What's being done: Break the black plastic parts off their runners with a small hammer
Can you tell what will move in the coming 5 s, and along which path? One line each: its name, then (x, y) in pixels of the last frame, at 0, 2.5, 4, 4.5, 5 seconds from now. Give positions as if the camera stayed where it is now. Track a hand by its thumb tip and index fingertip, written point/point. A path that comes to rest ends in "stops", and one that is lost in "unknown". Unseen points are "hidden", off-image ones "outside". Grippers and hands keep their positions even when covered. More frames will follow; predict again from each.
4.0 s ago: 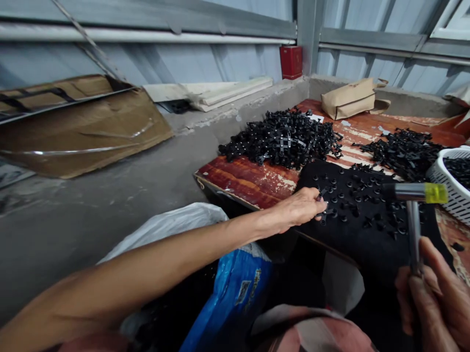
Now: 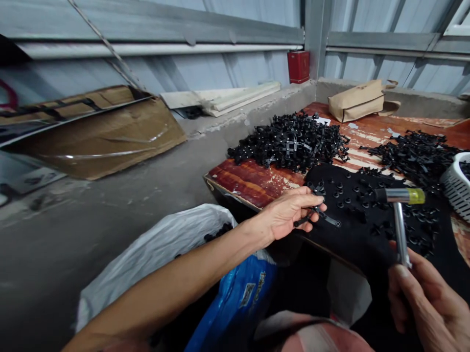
small hammer with yellow tip: (400, 235) (392, 239) hidden (388, 233) (376, 237)
black plastic runner piece: (320, 214) (333, 220) (332, 215) (336, 215) (322, 218)
left hand: (326, 201)/(313, 201) (336, 205)/(327, 215) (335, 206)/(325, 216) (342, 216)/(328, 221) (322, 203)/(311, 216)

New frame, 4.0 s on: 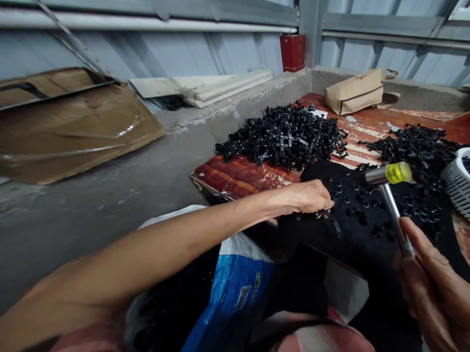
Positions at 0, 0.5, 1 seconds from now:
small hammer with yellow tip: hidden (390, 235) (378, 239)
black plastic runner piece: (330, 216) (335, 216) (320, 221)
left hand: (334, 206)/(323, 216) (341, 217)/(326, 222) (320, 204)/(308, 218)

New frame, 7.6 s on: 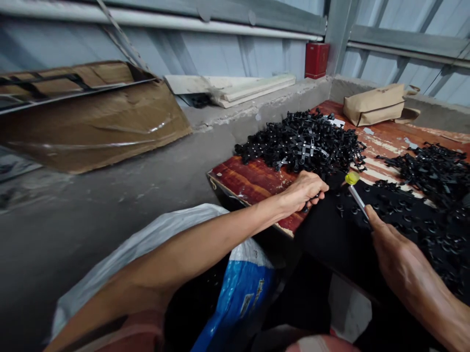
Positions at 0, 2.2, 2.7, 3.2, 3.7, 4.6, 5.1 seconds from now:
small hammer with yellow tip: (361, 205) hidden hidden hidden outside (442, 276) hidden
black plastic runner piece: hidden hidden hidden hidden (399, 261) (331, 222) (332, 221)
left hand: (326, 189)/(321, 192) (380, 186)/(375, 193) (405, 194)/(402, 193) (422, 180)/(420, 184) (430, 264)/(417, 246) (342, 221)/(332, 216) (342, 220)/(334, 218)

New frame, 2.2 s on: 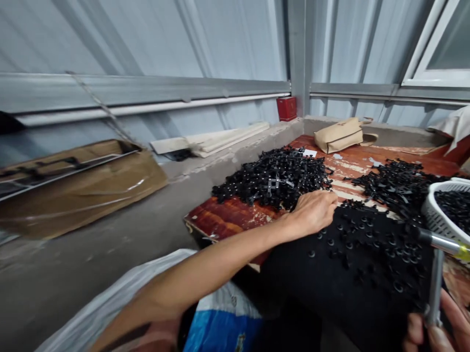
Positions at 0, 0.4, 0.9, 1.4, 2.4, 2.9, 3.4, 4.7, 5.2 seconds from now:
small hammer with yellow tip: hidden hidden hidden (415, 276) (387, 289) hidden hidden (351, 267) (360, 266)
black plastic runner piece: hidden hidden hidden (339, 279) (292, 249) (294, 249) (294, 249) (296, 248) (298, 246)
left hand: (335, 206)/(335, 213) (372, 207)/(370, 207) (380, 193)/(380, 197) (361, 277)/(355, 261) (303, 247)/(291, 244) (304, 245)/(294, 245) (305, 245)/(293, 243) (301, 252)/(294, 238) (302, 250)/(295, 238)

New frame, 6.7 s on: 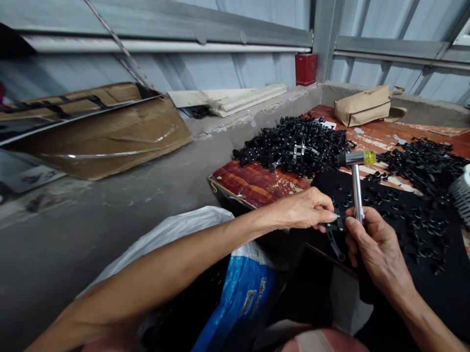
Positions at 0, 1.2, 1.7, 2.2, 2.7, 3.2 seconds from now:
small hammer with yellow tip: (358, 198) hidden hidden hidden (374, 203) (357, 209)
black plastic runner piece: (335, 233) (323, 203) (322, 204) (321, 206) (324, 205) hidden
left hand: (334, 218)/(329, 225) (326, 193)/(318, 200) (325, 193)/(318, 200) (322, 195)/(316, 202) (323, 194)/(315, 203) unknown

